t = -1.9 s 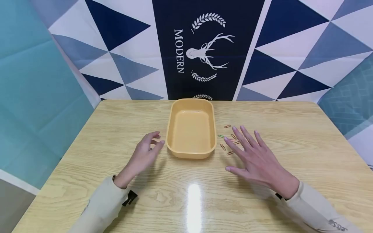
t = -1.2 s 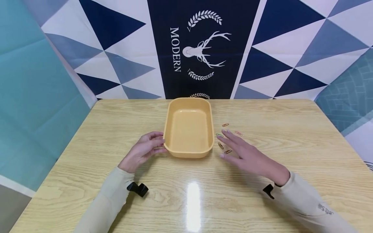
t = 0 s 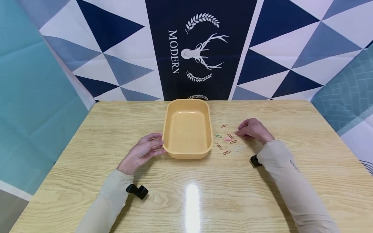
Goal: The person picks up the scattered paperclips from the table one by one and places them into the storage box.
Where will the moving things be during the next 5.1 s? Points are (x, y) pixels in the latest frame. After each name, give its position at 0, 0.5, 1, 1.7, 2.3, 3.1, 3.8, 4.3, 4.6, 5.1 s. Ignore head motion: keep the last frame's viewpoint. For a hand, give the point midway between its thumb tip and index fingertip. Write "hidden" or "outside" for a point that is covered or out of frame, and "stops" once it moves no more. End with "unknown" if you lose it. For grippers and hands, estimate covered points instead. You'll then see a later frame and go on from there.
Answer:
pink paperclip: (237, 134) (237, 134) (237, 134) (238, 134) (239, 131) (221, 121) (189, 131) (189, 132) (188, 131) (185, 145)
right hand: (243, 132) (243, 132) (244, 133) (244, 133) (245, 128) (226, 119) (195, 128) stops

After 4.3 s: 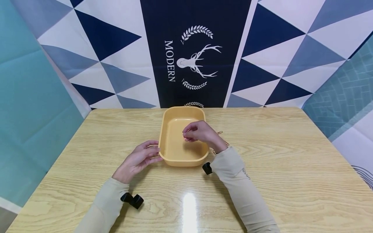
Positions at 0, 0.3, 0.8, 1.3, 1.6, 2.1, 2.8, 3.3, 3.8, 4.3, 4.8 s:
pink paperclip: (185, 138) (184, 137) (181, 151) stops
right hand: (189, 135) (189, 135) (190, 133) (195, 127) (203, 123) (217, 123) (239, 132) (245, 141) (244, 150) (244, 152) (248, 151)

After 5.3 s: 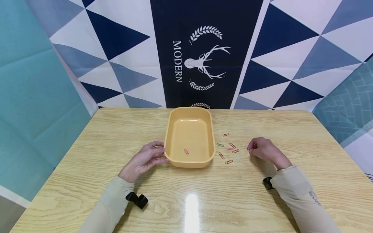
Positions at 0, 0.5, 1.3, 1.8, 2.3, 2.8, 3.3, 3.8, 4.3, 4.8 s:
white paperclip: (249, 151) (250, 150) (244, 141) (244, 136) (230, 133) (208, 134) (202, 137) (202, 136) (195, 154) (195, 154)
right hand: (257, 152) (257, 150) (251, 143) (250, 137) (236, 134) (214, 135) (209, 139) stops

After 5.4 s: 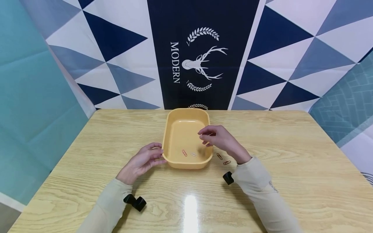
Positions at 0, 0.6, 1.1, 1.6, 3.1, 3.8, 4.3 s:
white paperclip: (236, 160) (236, 160) (236, 160) (236, 160) (240, 160) (242, 155) (243, 142)
right hand: (206, 136) (227, 137) (241, 141) (245, 149) (248, 158) (249, 156) (248, 144)

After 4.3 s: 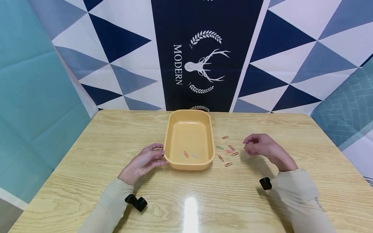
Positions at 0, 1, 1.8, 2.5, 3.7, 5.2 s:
white paperclip: (245, 144) (209, 137) (193, 138) (194, 138) (189, 156) (189, 156)
right hand: (250, 146) (215, 139) (199, 140) (200, 139) (200, 136) (243, 136)

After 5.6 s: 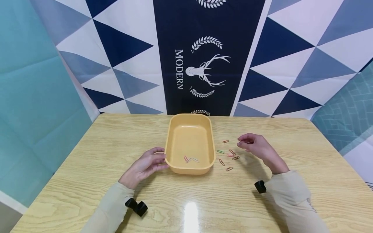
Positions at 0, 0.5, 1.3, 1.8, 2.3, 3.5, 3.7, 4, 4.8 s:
red paperclip: (236, 158) (236, 158) (238, 157) (241, 158) (242, 152) (237, 139) (234, 137) (224, 134) (198, 136)
right hand: (244, 143) (243, 152) (246, 157) (248, 159) (249, 150) (244, 139) (240, 136) (231, 133) (205, 136)

